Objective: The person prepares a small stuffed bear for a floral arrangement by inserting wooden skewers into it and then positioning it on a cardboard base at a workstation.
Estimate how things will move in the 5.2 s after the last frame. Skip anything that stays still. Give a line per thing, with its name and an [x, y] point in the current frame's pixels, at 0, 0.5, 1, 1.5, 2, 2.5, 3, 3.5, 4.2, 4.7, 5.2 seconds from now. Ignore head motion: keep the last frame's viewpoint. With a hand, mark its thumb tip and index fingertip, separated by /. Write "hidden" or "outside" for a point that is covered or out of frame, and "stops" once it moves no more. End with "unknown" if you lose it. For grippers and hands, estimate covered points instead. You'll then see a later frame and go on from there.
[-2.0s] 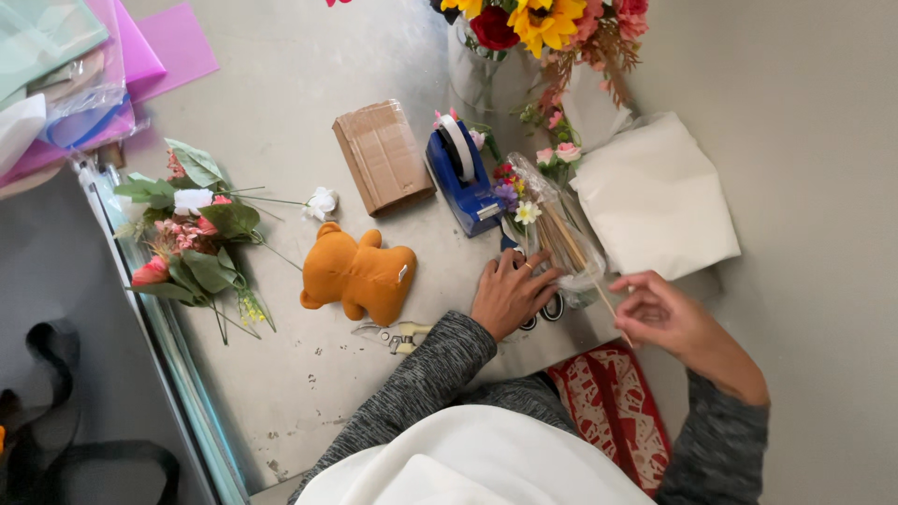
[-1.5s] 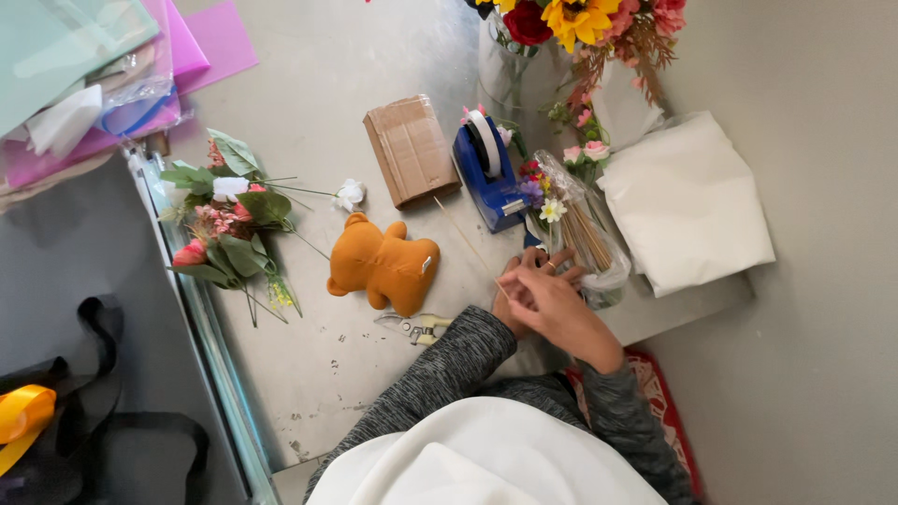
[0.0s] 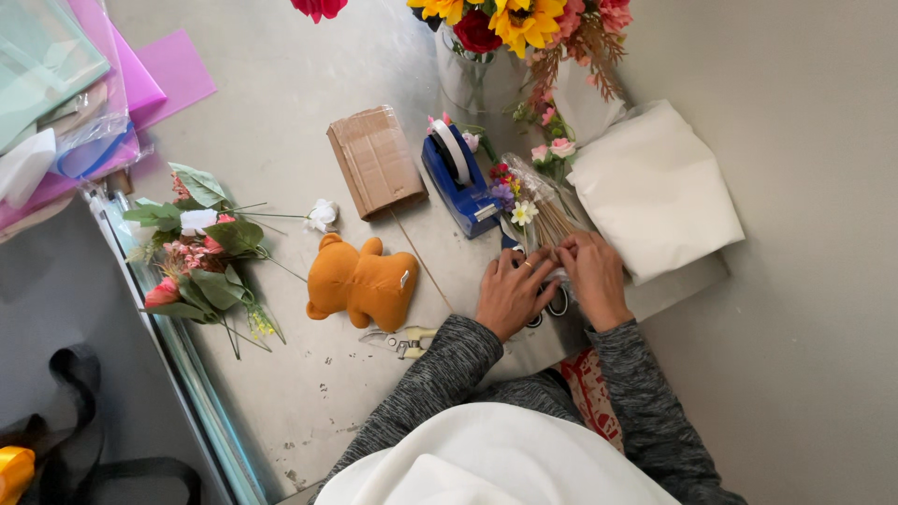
wooden skewer: hidden hidden hidden hidden hidden hidden hidden hidden hidden [455, 342] [481, 340]
left hand: [555, 278]/[551, 264] [556, 277]/[547, 266] [555, 278]/[548, 266] [553, 277]/[546, 266] [553, 278]/[547, 266] [553, 280]/[552, 264] [552, 280]/[562, 258] [555, 281]/[551, 270] [531, 289]/[534, 263] [377, 309]/[384, 304] [410, 338]/[431, 323]
right hand: [557, 252]/[564, 252] [600, 258]/[611, 253] [558, 259]/[560, 258] [559, 258]/[564, 256] [559, 261]/[561, 252] [556, 248]/[561, 247] [552, 233]/[555, 230] [558, 230]/[554, 224] [563, 304]/[549, 299] [477, 348]/[457, 350] [448, 344]/[436, 346]

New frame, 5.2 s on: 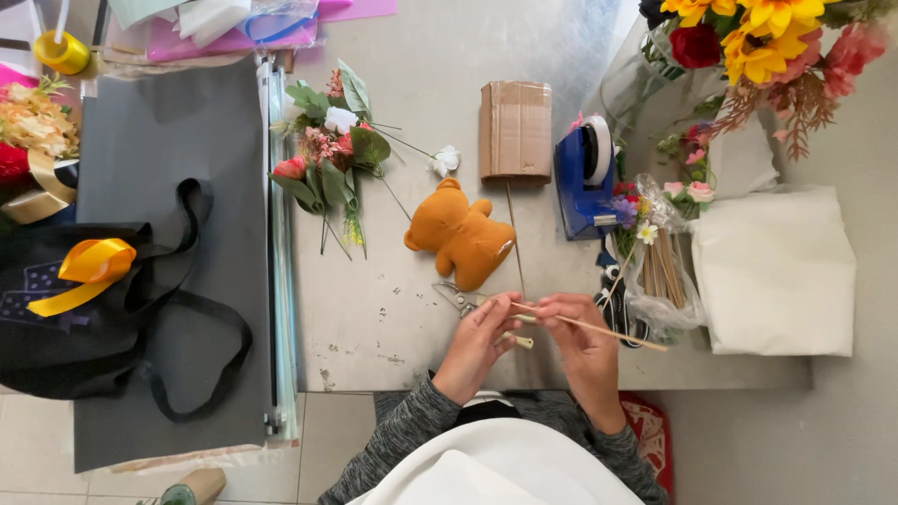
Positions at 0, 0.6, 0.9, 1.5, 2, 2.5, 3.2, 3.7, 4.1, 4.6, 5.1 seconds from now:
orange stuffed bear: [459, 236] [457, 226] [487, 256] [483, 269] [493, 255] [494, 255] [484, 254] [461, 248] [460, 248] [459, 252] [464, 257]
wooden skewer: [586, 327] [673, 321] [685, 310] [660, 302] [671, 274] [635, 258] [601, 331] [554, 340] [537, 303] [556, 279] [558, 284]
left hand: [506, 298]/[524, 295] [469, 247]/[493, 251] [465, 282]/[457, 265] [467, 305]/[440, 288] [483, 287]/[448, 278] [433, 251]/[449, 239] [493, 293]/[500, 243] [489, 268]/[473, 250] [483, 269]/[463, 251] [482, 273]/[467, 253] [489, 278]/[468, 263]
right hand: [553, 316]/[538, 314] [631, 317]/[636, 315] [611, 314]/[627, 308] [573, 291]/[591, 290] [579, 265]/[597, 267] [559, 250]/[577, 254] [538, 290]/[556, 291] [535, 311]/[527, 302] [530, 295]/[517, 291] [545, 284]/[534, 271] [549, 286]/[539, 275]

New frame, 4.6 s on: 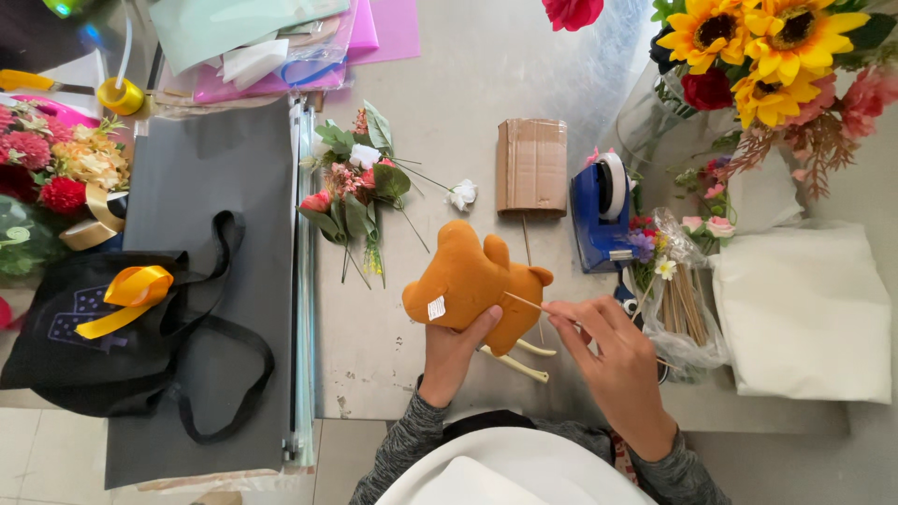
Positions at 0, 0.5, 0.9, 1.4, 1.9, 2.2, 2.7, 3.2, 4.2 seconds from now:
orange stuffed bear: [476, 285] [481, 289] [495, 299] [498, 256] [503, 281] [502, 286] [539, 287] [519, 298] [538, 301]
wooden skewer: [568, 318] [570, 324] [560, 328] [554, 320] [560, 328] [565, 337] [598, 327] [565, 331] [569, 330]
left hand: [496, 309]/[482, 288] [503, 313]/[483, 297] [521, 327]/[502, 317] [485, 328]/[474, 259] [533, 318]/[536, 309] [534, 322]/[536, 333] [534, 342]/[507, 278] [521, 306]/[492, 272] [536, 308]/[504, 269]
right hand: [557, 323]/[546, 310] [562, 325]/[551, 314] [553, 331]/[544, 316] [544, 319]/[535, 308] [555, 327]/[554, 320] [552, 325]/[551, 317] [579, 313]/[580, 307] [562, 337]/[564, 331] [573, 339]/[565, 329]

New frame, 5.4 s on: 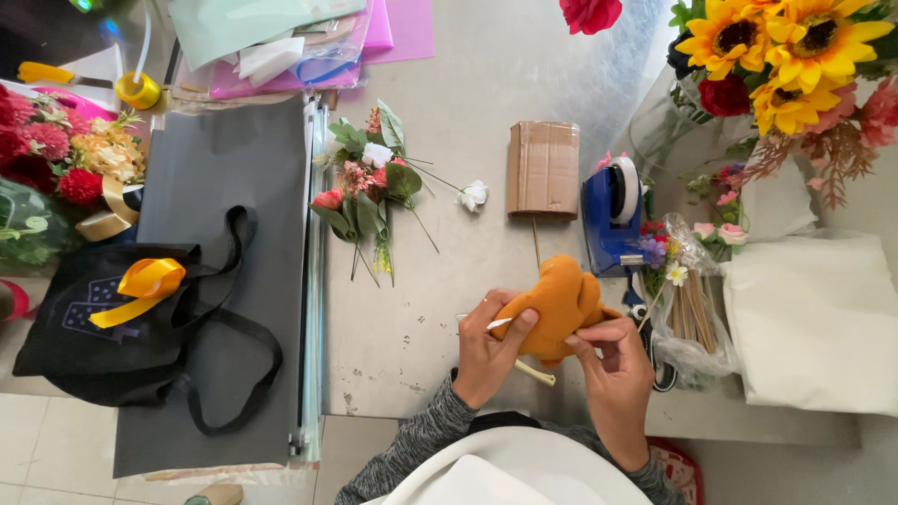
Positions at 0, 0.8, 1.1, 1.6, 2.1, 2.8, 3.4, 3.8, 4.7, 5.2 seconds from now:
orange stuffed bear: [551, 309] [545, 302] [546, 306] [532, 304] [525, 301] [529, 300] [526, 309] [508, 311] [469, 270] [486, 275]
wooden skewer: [536, 243] [536, 243] [536, 243] [536, 243] [536, 243] [536, 243] [536, 243] [536, 243] [579, 301] [617, 310]
wooden skewer: [578, 339] [576, 338] [572, 334] [553, 324] [541, 308] [518, 287] [492, 286] [465, 287] [408, 275] [425, 275]
left hand: [530, 310]/[530, 308] [517, 301]/[512, 282] [519, 303]/[511, 301] [502, 286]/[497, 276] [527, 307]/[501, 255] [517, 288]/[497, 243] [513, 294]/[496, 254] [490, 296]/[473, 261] [456, 288]/[401, 248] [472, 292]/[422, 246]
right hand: [572, 337]/[578, 338] [585, 351]/[589, 346] [583, 344]/[585, 340] [558, 342]/[567, 332] [578, 337]/[581, 327] [583, 320]/[586, 318] [571, 317]/[570, 313] [541, 315]/[542, 313] [553, 302]/[549, 297] [574, 305]/[568, 308]

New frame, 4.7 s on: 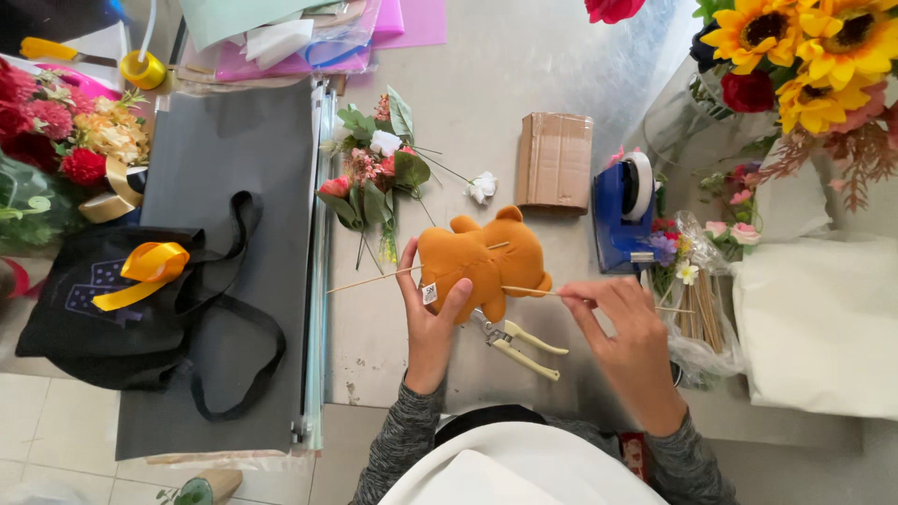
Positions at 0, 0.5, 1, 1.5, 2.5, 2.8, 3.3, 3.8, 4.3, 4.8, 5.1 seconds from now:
orange stuffed bear: [481, 264] [498, 269] [502, 272] [510, 271] [516, 263] [502, 284] [504, 286] [487, 274] [490, 271] [491, 277] [486, 280]
wooden skewer: [596, 299] [643, 311] [650, 320] [657, 319] [628, 318] [587, 338] [572, 343] [555, 331] [561, 332] [549, 340] [539, 339]
wooden skewer: [418, 267] [436, 267] [443, 270] [450, 256] [486, 195] [487, 216] [495, 227] [474, 214] [473, 210] [474, 218] [467, 219]
left hand: [468, 281]/[412, 239] [485, 286]/[433, 238] [495, 292]/[439, 240] [498, 284]/[448, 233] [469, 303]/[458, 242] [518, 305]/[506, 273] [533, 323]/[530, 332] [511, 304]/[516, 286] [509, 296]/[520, 281] [512, 305]/[520, 317] [509, 304]/[520, 307]
right hand: [567, 298]/[563, 293] [589, 302]/[582, 304] [587, 307]/[581, 306] [589, 306]/[587, 303] [587, 306]/[582, 300] [563, 330]/[558, 320] [554, 339]/[553, 341] [539, 323]/[541, 325] [538, 324]/[539, 323] [533, 326]/[533, 330] [528, 321]/[530, 333]

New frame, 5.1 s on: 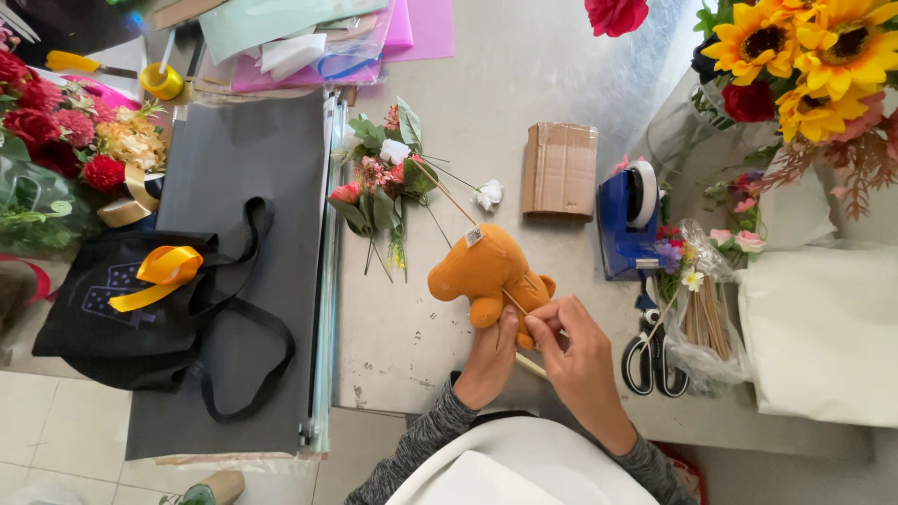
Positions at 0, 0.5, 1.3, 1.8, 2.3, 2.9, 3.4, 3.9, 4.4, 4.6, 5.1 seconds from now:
orange stuffed bear: [491, 282] [487, 276] [516, 279] [541, 285] [553, 280] [566, 285] [584, 300] [588, 309] [565, 299] [569, 305] [576, 311]
wooden skewer: [542, 330] [551, 330] [555, 322] [569, 331] [584, 342] [586, 333] [600, 348] [614, 358] [589, 350] [597, 354] [601, 358]
wooden skewer: [473, 222] [471, 218] [513, 226] [530, 230] [528, 233] [539, 239] [567, 254] [589, 271] [565, 258] [572, 271] [587, 281]
left hand: [513, 305]/[524, 308] [507, 290]/[518, 267] [539, 319]/[538, 291] [539, 304]/[505, 261] [525, 294]/[509, 263] [528, 299]/[521, 274] [559, 323]/[552, 298] [574, 336]/[565, 310] [542, 321]/[536, 297] [550, 329]/[547, 308] [561, 340]/[557, 316]
right hand: [532, 321]/[534, 332] [541, 326]/[541, 320] [548, 317]/[549, 314] [567, 331]/[569, 322] [583, 347]/[577, 325] [597, 344]/[601, 342] [609, 343]/[610, 348] [613, 349]/[619, 354] [589, 351]/[593, 346] [601, 349]/[602, 347] [604, 353]/[607, 352]

